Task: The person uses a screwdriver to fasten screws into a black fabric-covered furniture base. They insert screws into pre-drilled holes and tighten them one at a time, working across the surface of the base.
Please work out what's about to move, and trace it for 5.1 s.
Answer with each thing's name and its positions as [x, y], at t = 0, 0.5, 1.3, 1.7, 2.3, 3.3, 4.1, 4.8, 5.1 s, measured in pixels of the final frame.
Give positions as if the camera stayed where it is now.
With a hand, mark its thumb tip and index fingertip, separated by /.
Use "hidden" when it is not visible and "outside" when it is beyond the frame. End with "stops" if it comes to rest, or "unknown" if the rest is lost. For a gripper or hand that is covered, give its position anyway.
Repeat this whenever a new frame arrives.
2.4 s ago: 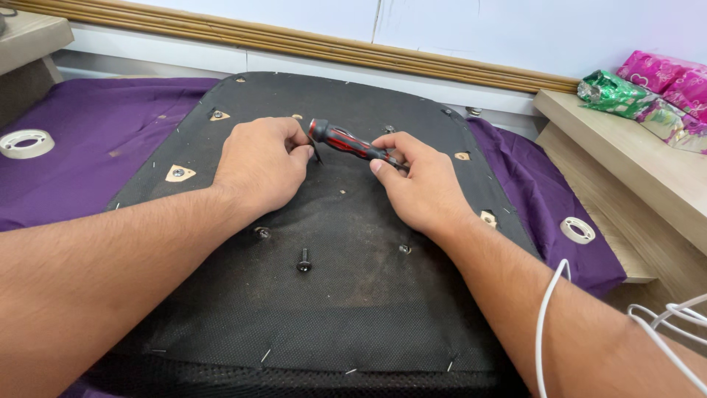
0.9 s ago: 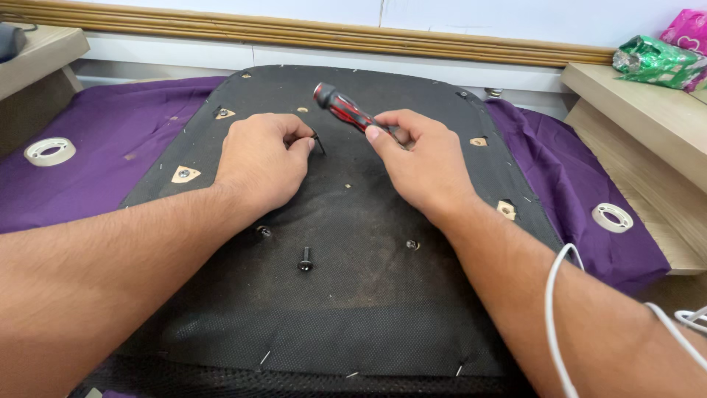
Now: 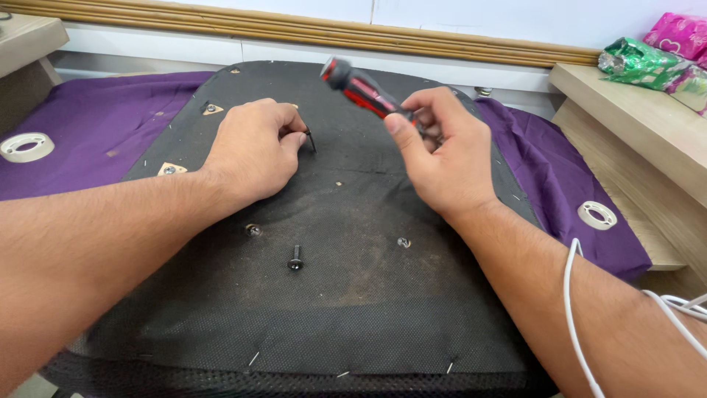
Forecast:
red and black screwdriver: [381, 104] [362, 130] [379, 109] [361, 143] [382, 136] [376, 146] [385, 150] stops
small flat metal plate: [310, 140] [309, 140] [309, 140] [312, 141] [308, 139] hidden [353, 149] [342, 138] [339, 137]
left hand: [299, 137]/[297, 138] [299, 137]/[297, 137] [298, 138]/[297, 138] [299, 140]/[300, 137] [295, 138]/[294, 135] [338, 154]/[327, 160] [344, 162]/[338, 157] [339, 151]/[331, 151] [336, 151]/[330, 150]
right hand: [386, 128]/[400, 120] [378, 134]/[394, 123] [381, 130]/[401, 118] [370, 150]/[389, 135] [391, 151]/[406, 138] [335, 150]/[350, 115] [367, 141]/[346, 132] [362, 155]/[348, 145] [344, 157]/[342, 152]

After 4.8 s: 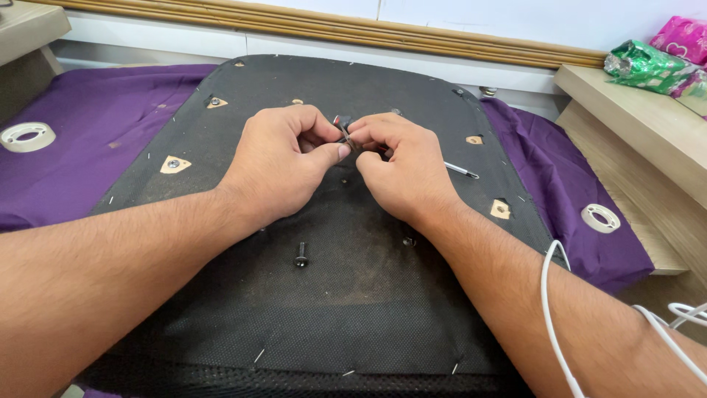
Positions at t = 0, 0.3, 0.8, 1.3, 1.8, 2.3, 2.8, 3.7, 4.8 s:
red and black screwdriver: [387, 150] [387, 150] [387, 150] [383, 140] [379, 119] [378, 134] [385, 128] [374, 150] [430, 165]
small flat metal plate: [346, 136] [342, 135] [341, 132] [322, 144] [316, 147] [316, 146] [315, 147] [312, 151] [322, 144]
left hand: [342, 150]/[334, 149] [339, 149]/[333, 148] [334, 145]/[328, 150] [313, 145]/[309, 142] [303, 146]/[299, 143] [301, 144]/[300, 143] [303, 146]/[300, 146] [301, 151]/[296, 149] [325, 154]/[315, 138]
right hand: [365, 154]/[351, 143] [347, 155]/[345, 151] [343, 148]/[344, 152] [389, 155]/[403, 138] [385, 140]/[401, 122] [380, 158]/[393, 138] [384, 152]/[399, 135] [383, 167]/[392, 148] [329, 151]/[327, 137]

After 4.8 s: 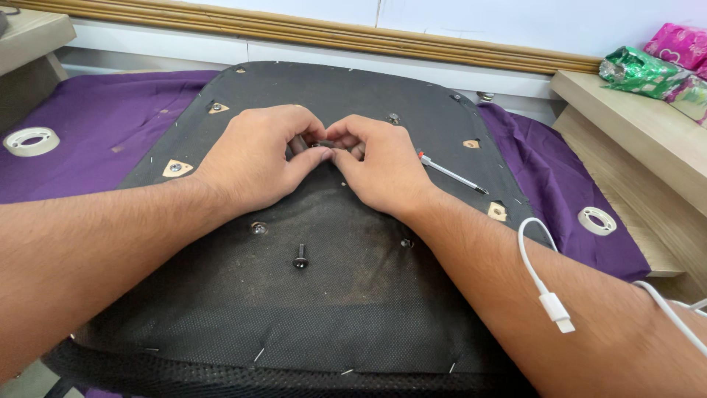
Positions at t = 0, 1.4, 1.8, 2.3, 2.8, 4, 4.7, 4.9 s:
short dark screw: hidden [320, 149] [326, 150] [334, 151] [341, 152] [339, 148] hidden hidden
left hand: [327, 154]/[317, 138] [326, 166]/[312, 135] [320, 169]/[321, 141] [314, 157]/[316, 130] [321, 160]/[317, 145] stops
right hand: [331, 151]/[328, 137] [338, 142]/[337, 133] [316, 159]/[334, 121] [344, 147]/[345, 125] [349, 140]/[345, 139] [338, 156]/[338, 147] [329, 143]/[332, 144] [329, 146]/[333, 144]

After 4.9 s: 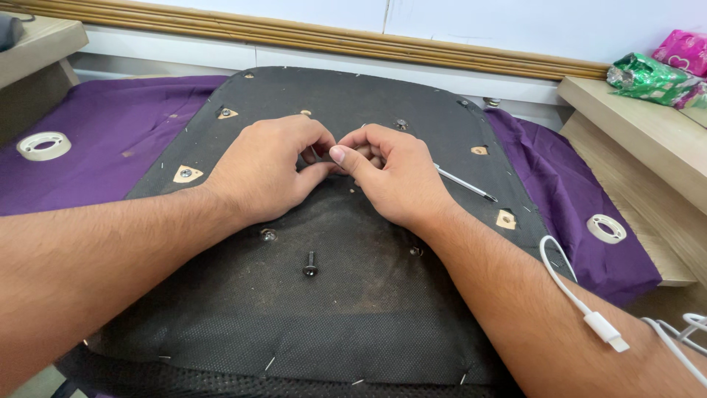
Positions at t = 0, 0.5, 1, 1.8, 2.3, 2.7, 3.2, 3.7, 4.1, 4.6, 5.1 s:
red and black screwdriver: [440, 170] [440, 170] [440, 170] [440, 170] [440, 170] [402, 155] [422, 148] [434, 154] stops
small flat metal plate: [325, 158] [336, 154] [337, 162] [339, 161] [338, 163] [338, 146] [323, 143] [317, 143] [332, 137] stops
short dark screw: hidden hidden [343, 173] [339, 166] [342, 165] [338, 151] [333, 151] [326, 146] [335, 143] hidden hidden
left hand: [331, 165]/[327, 152] [326, 159]/[325, 152] [328, 162]/[325, 158] [327, 159]/[326, 156] [341, 175]/[336, 162] [334, 160]/[328, 151] [328, 161]/[318, 148] [324, 164]/[319, 118] [323, 159]/[323, 144] [321, 154]/[318, 159] [319, 153]/[316, 154]
right hand: [338, 154]/[341, 152] [338, 162]/[342, 155] [342, 158]/[342, 155] [350, 153]/[346, 146] [354, 155]/[347, 149] [391, 156]/[406, 138] [419, 157]/[427, 138] [330, 158]/[335, 158] [339, 146]/[336, 155] [336, 150]/[332, 158] [339, 148]/[336, 152]

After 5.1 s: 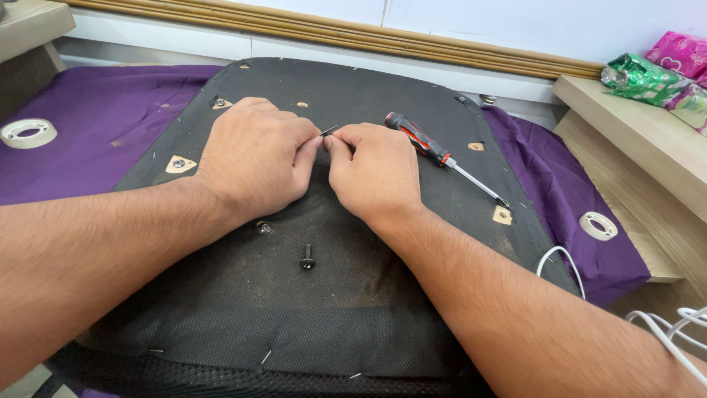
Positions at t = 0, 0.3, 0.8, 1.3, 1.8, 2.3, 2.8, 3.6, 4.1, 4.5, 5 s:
small flat metal plate: [328, 129] [326, 117] [325, 123] [320, 123] [318, 122] [320, 114] [317, 122] stops
left hand: [312, 144]/[309, 146] [311, 125]/[314, 127] [312, 132]/[304, 141] [309, 133]/[301, 137] [307, 135]/[297, 140] [306, 124]/[302, 127] [303, 133]/[301, 134] [305, 132]/[300, 136] [301, 139]/[299, 140] [306, 142]/[297, 149] [305, 137]/[296, 138]
right hand: [333, 140]/[330, 144] [332, 126]/[320, 143] [331, 131]/[328, 146] [330, 126]/[325, 147] [328, 132]/[329, 154] [333, 120]/[337, 126] [323, 128]/[320, 147] [326, 124]/[326, 138] [324, 129]/[318, 147] [324, 134]/[324, 155] [332, 128]/[317, 140]

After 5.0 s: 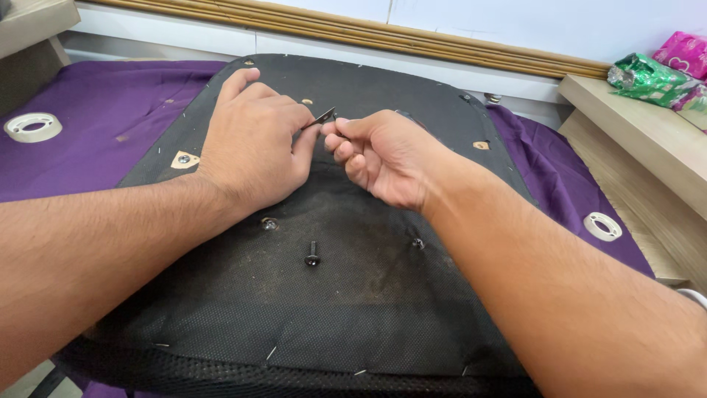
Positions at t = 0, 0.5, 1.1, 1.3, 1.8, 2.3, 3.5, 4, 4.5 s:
red and black screwdriver: [440, 144] [440, 144] [440, 144] [440, 144] [440, 144] [440, 144] [382, 143] [434, 179] [434, 179]
small flat metal plate: [324, 117] [322, 139] [320, 138] [319, 138] [316, 137] [322, 140] [311, 135] stops
short dark screw: [334, 117] [357, 132] [366, 133] [368, 132] [352, 135] [335, 137] hidden hidden [456, 101]
left hand: [313, 130]/[304, 131] [311, 138]/[302, 143] [308, 140]/[303, 141] [309, 139]/[303, 136] [304, 138]/[299, 133] [337, 155]/[332, 136] [324, 137]/[328, 118] [331, 129]/[322, 93] [326, 146]/[317, 112]
right hand: [340, 121]/[325, 133] [358, 141]/[368, 134] [357, 143]/[366, 131] [361, 139]/[369, 131] [365, 138]/[370, 131] [348, 140]/[346, 108] [371, 148]/[380, 125] [338, 135]/[331, 103] [450, 109]/[455, 95]

